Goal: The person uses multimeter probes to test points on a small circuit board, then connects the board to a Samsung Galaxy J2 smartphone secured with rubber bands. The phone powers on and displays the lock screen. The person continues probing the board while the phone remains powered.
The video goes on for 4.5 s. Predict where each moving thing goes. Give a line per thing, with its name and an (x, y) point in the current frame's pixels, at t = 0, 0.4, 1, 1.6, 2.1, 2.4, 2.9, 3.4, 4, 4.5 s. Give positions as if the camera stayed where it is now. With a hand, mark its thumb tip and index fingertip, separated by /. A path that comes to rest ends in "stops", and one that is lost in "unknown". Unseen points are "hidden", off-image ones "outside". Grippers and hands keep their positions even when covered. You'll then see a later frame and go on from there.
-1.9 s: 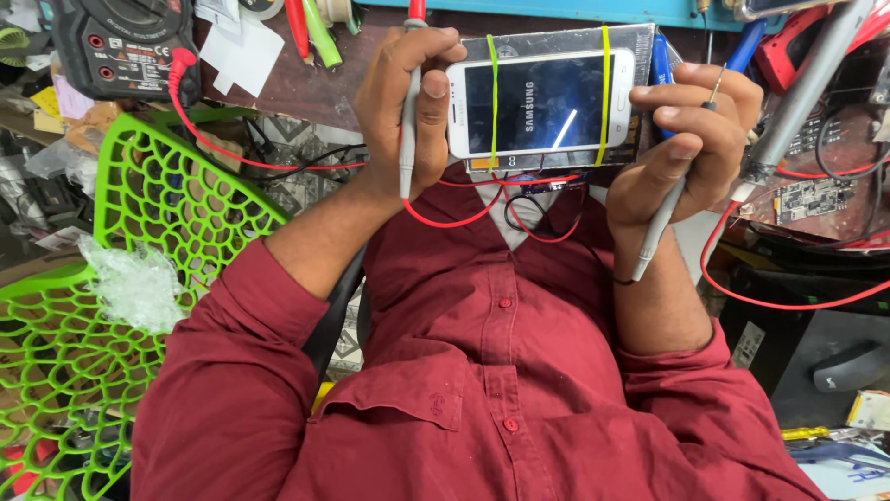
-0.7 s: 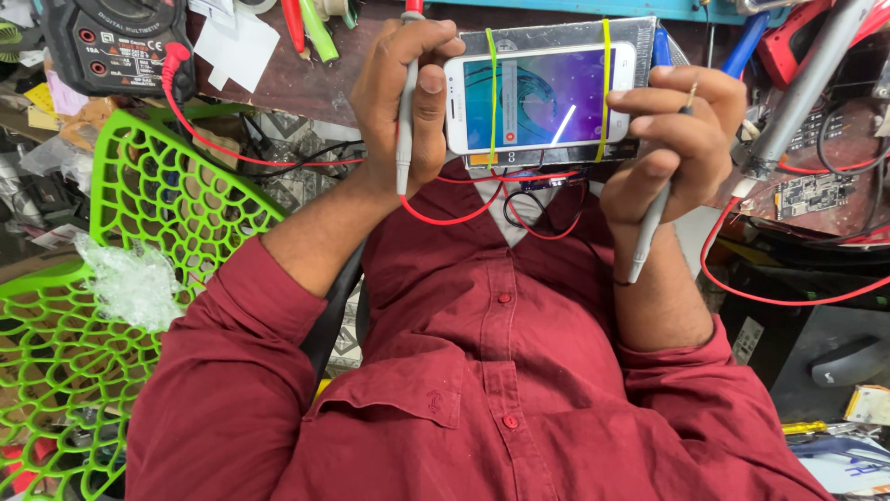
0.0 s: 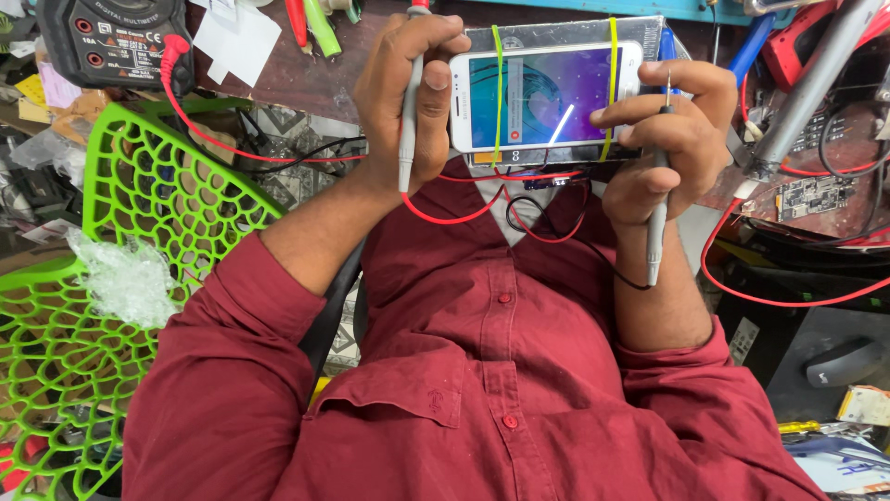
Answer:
grey multimeter probe with red tip and red lead: (412, 93) (410, 93) (410, 90) (411, 92) (411, 92) (382, 80) (357, 53) stops
grey multimeter probe with black lead: (659, 192) (655, 180) (649, 177) (686, 187) (686, 184) (680, 182) (679, 183) stops
left hand: (444, 66)/(452, 20) (447, 68)/(452, 19) (446, 64)/(454, 18) (444, 65)/(452, 20) (438, 66)/(446, 23) (412, 17)/(412, 16) (488, 214)/(481, 202) (512, 179)/(537, 177) (515, 171)/(537, 165) (513, 179)/(532, 175)
right hand: (656, 180)/(631, 127) (647, 145)/(630, 112) (639, 151)/(615, 111) (709, 140)/(685, 105) (691, 141)/(677, 108) (683, 133)/(672, 109) (685, 131)/(675, 105) (679, 134)/(667, 108) (685, 136)/(671, 107) (686, 140)/(669, 114)

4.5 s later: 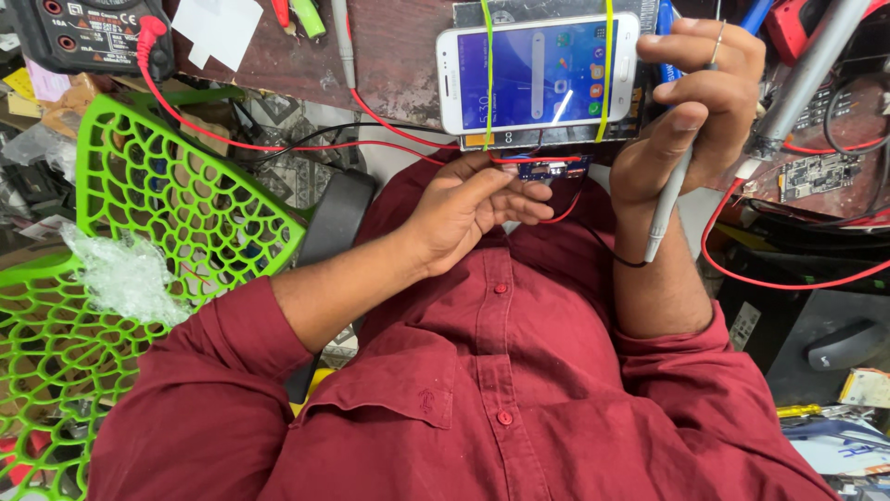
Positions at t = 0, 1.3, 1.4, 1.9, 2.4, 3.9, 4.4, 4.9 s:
grey multimeter probe with black lead: (679, 167) (659, 171) (668, 171) (667, 173) stops
left hand: (510, 163)/(530, 159) (522, 164)/(538, 169) (523, 167)/(539, 171) (514, 169)/(534, 170) (519, 166)/(540, 166) (530, 199)/(543, 186) (533, 200)/(545, 178) (542, 211)/(548, 200)
right hand: (689, 115)/(671, 90) (642, 160)/(646, 98) (662, 157)/(654, 97) (661, 155)/(654, 95) (674, 162)/(656, 99) (674, 151)/(657, 101) (673, 152)/(657, 103) (680, 159)/(660, 103)

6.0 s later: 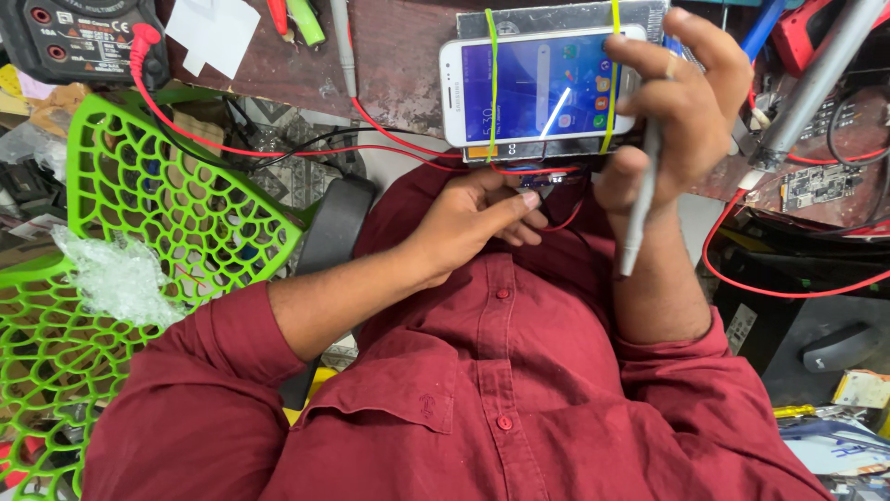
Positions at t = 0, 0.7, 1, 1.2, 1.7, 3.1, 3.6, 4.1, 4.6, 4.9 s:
grey multimeter probe with black lead: (647, 181) (668, 197) (678, 183) (669, 187) stops
small blue circuit board: (549, 178) (548, 176) (554, 179) (561, 183) (564, 187) (559, 201) (555, 197) (553, 202) (550, 191) (547, 183)
left hand: (540, 189)/(549, 188) (533, 183)/(546, 186) (536, 185)/(551, 188) (538, 193)/(555, 197) (542, 216)/(560, 212) (522, 171)/(535, 209) (510, 168)/(530, 202) (510, 163)/(527, 197) (515, 191)/(529, 185) (528, 207)/(538, 191)
right hand: (620, 154)/(630, 103) (684, 165)/(668, 115) (709, 136)/(677, 95) (703, 137)/(671, 96) (683, 127)/(653, 95) (689, 128)/(669, 97) (684, 132)/(664, 100) stops

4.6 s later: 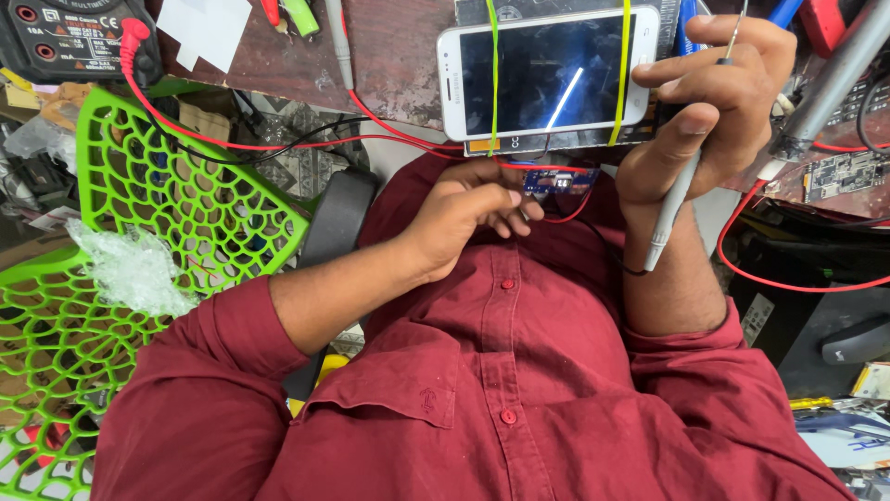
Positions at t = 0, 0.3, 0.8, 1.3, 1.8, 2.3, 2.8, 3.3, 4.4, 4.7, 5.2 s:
grey multimeter probe with red tip and red lead: (338, 29) (338, 29) (338, 29) (338, 29) (338, 29) (338, 29) (338, 29) hidden (292, 210) (387, 177) (406, 178)
grey multimeter probe with black lead: (684, 177) (684, 178) (688, 180) (690, 175) (651, 204) (653, 190) (652, 166) (654, 158) (633, 165) stops
small blue circuit board: (559, 181) (556, 172) (559, 172) (559, 167) (563, 166) (549, 144) (563, 118) (559, 116) (542, 125) stops
left hand: (522, 181)/(538, 175) (537, 197)/(547, 181) (544, 198)/(550, 183) (544, 183)/(552, 179) (530, 195)/(555, 185) (475, 167)/(496, 177) (527, 126)/(509, 97) (392, 20)/(369, 26) (331, 285)/(318, 253) (381, 192)/(337, 175) (460, 140)/(430, 128)
right hand: (694, 123)/(676, 87) (697, 125)/(679, 89) (704, 125)/(685, 88) (710, 118)/(683, 86) (572, 180)/(622, 170) (573, 140)/(630, 147) (578, 93)/(633, 113) (585, 86)/(632, 105) (566, 88)/(611, 115) stops

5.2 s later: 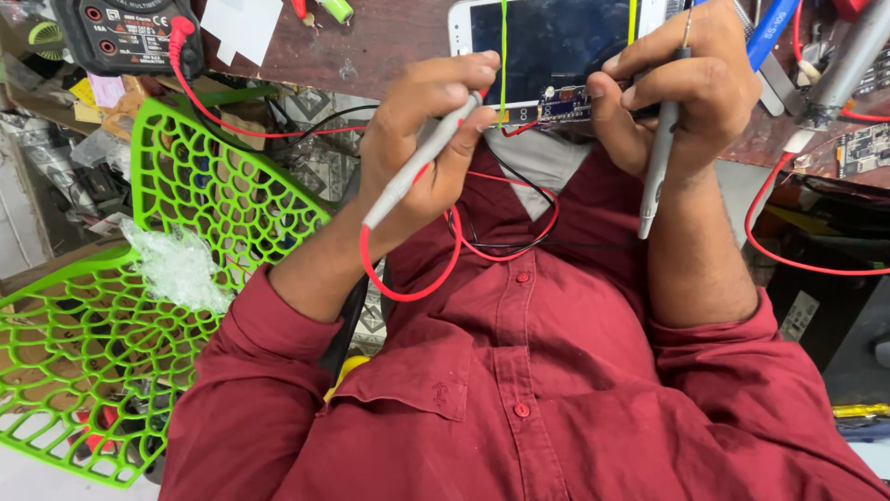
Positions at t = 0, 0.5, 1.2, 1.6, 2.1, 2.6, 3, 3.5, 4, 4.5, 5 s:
grey multimeter probe with red tip and red lead: (430, 149) (458, 194) (457, 192) (465, 193) (474, 191) (479, 195) (489, 190) (496, 196) (486, 200) (478, 203) (477, 199)
grey multimeter probe with black lead: (662, 143) (662, 147) (663, 149) (680, 162) (614, 217) (613, 218) (614, 212) (616, 213) (610, 216) (607, 219) (630, 217)
small blue circuit board: (569, 103) (570, 104) (571, 104) (582, 102) (588, 98) (593, 94) (597, 91) (599, 98) (589, 103) stops
left hand: (483, 115)/(453, 97) (535, 179)/(490, 153) (537, 182)/(494, 149) (542, 168)/(498, 149) (539, 171)/(506, 152) (551, 177)/(512, 148) (554, 172)/(532, 146) (568, 172)/(536, 143) (555, 179)/(525, 153) (549, 182)/(508, 153) (554, 199)/(520, 163)
right hand: (593, 63)/(639, 85) (592, 61)/(639, 87) (591, 57)/(642, 83) (626, 72)/(676, 85) (560, 159)/(596, 164) (560, 135)/(597, 159) (563, 133)/(603, 156) (554, 141)/(602, 160) (560, 139)/(598, 164) (556, 143)/(592, 169) (578, 140)/(615, 151)

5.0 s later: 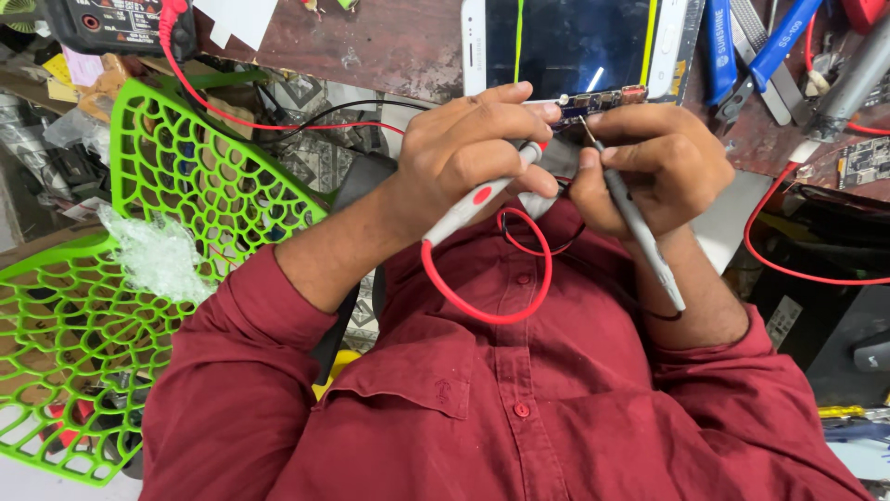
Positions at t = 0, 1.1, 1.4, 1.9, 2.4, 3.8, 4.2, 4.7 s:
grey multimeter probe with red tip and red lead: (483, 192) (496, 206) (498, 206) (489, 206) (334, 208) outside outside outside
grey multimeter probe with black lead: (633, 217) (632, 220) (627, 220) (620, 231) (414, 312) outside hidden hidden
small blue circuit board: (601, 102) (599, 103) (600, 104) (589, 113) (371, 175) hidden hidden hidden
left hand: (559, 196)/(528, 158) (586, 187)/(535, 156) (584, 189)/(534, 161) (562, 174)/(557, 158) (363, 193)/(356, 176) (272, 497)/outside outside outside
right hand: (583, 136)/(621, 149) (571, 143)/(610, 155) (566, 146)/(607, 161) (541, 152)/(589, 165) (380, 276)/(392, 285) (241, 483)/(193, 496) outside outside

